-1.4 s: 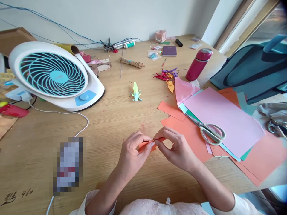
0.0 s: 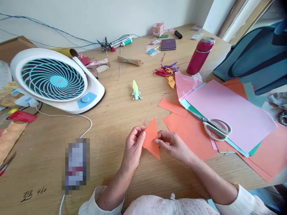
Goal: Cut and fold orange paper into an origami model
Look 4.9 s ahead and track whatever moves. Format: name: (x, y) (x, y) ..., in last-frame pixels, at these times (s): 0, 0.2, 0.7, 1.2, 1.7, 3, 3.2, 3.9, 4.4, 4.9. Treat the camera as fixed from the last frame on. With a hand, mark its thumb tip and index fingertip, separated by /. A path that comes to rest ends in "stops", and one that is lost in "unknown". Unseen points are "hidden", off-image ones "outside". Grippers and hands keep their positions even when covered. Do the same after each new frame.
folded orange origami paper: (152, 138) (154, 133) (154, 133) (152, 135) (151, 134) (155, 137) (150, 139) (161, 149) (166, 145) (165, 147)
left hand: (145, 132)/(146, 130) (141, 131)/(146, 126) (144, 135)/(148, 125) (143, 131)/(145, 132) (143, 129)/(145, 126) (147, 134)/(148, 125) (143, 132)/(142, 124) (153, 148)/(157, 145) (156, 147)/(161, 142) (153, 144)/(159, 141)
right hand: (154, 140)/(158, 145) (158, 133)/(160, 140) (159, 133)/(158, 138) (157, 137)/(160, 147) (172, 124)/(165, 127) (158, 135)/(157, 134) (158, 136)/(157, 136) (169, 143)/(169, 136) (175, 138)/(175, 134) (175, 139)/(176, 131)

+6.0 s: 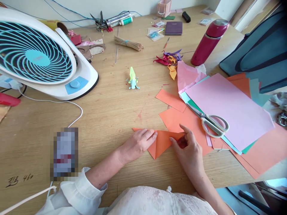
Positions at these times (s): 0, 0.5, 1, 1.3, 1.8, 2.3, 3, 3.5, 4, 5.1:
left hand: (150, 139)/(158, 135) (148, 137)/(157, 133) (152, 141)/(158, 135) (159, 148)/(160, 138) (149, 137)/(157, 132) (150, 132)/(155, 133) stops
right hand: (173, 137)/(180, 125) (174, 138)/(178, 128) (173, 138)/(180, 126) (173, 139)/(177, 132) (173, 142)/(168, 138) (173, 137)/(172, 132) (175, 136)/(173, 132) (175, 136)/(172, 132) (174, 138)/(168, 134) (166, 150)/(161, 148)

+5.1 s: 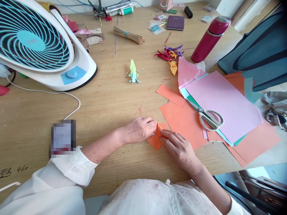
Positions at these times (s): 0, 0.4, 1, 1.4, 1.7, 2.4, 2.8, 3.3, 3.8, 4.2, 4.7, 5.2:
left hand: (155, 132)/(153, 128) (154, 133)/(155, 127) (151, 132)/(157, 127) stops

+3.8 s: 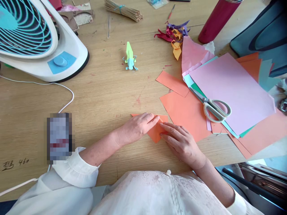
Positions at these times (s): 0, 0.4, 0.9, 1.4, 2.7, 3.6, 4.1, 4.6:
left hand: (149, 122)/(159, 118) (149, 122)/(159, 119) (149, 125)/(159, 119) (148, 125)/(159, 118) (157, 133)/(159, 119) (157, 135)/(158, 119) stops
right hand: (167, 138)/(162, 138) (167, 138)/(161, 138) (166, 138)/(162, 138) (166, 138)/(161, 138) (166, 139)/(160, 138) (172, 129)/(158, 119) stops

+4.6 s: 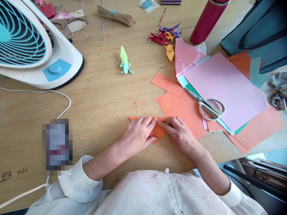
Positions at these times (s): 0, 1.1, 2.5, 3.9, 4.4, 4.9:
folded orange origami paper: (157, 130) (157, 130) (156, 130) (156, 138) (154, 139) (151, 138)
left hand: (155, 137)/(155, 121) (155, 137)/(155, 120) (154, 137)/(156, 120) (154, 132)/(153, 125) (149, 137)/(150, 131) (146, 130)/(146, 135)
right hand: (169, 129)/(155, 121) (167, 131)/(155, 121) (169, 139)/(159, 130) (172, 134)/(166, 124) (160, 137)/(161, 129) (160, 134)/(158, 126)

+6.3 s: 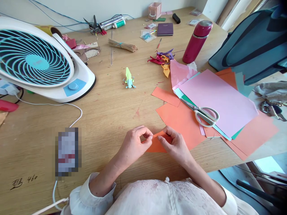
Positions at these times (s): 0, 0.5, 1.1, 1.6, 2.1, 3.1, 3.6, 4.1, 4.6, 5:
folded orange origami paper: (156, 144) (156, 144) (155, 143) (156, 143) (156, 145) (150, 143) (150, 141) (156, 142) stops
left hand: (148, 137)/(151, 141) (149, 137)/(151, 141) (151, 136)/(152, 139) (151, 136)/(152, 139) (150, 137)/(151, 140) (145, 133)/(145, 137) (145, 130)/(146, 134) (152, 131)/(153, 131) (155, 130)/(151, 128) (156, 133)/(151, 128)
right hand: (159, 137)/(159, 139) (159, 137)/(160, 140) (160, 135)/(162, 138) (160, 135)/(162, 138) (158, 137)/(160, 139) (161, 136)/(162, 140) (164, 135)/(166, 142) (164, 137)/(163, 132) (167, 142)/(159, 137) (168, 143)/(160, 136)

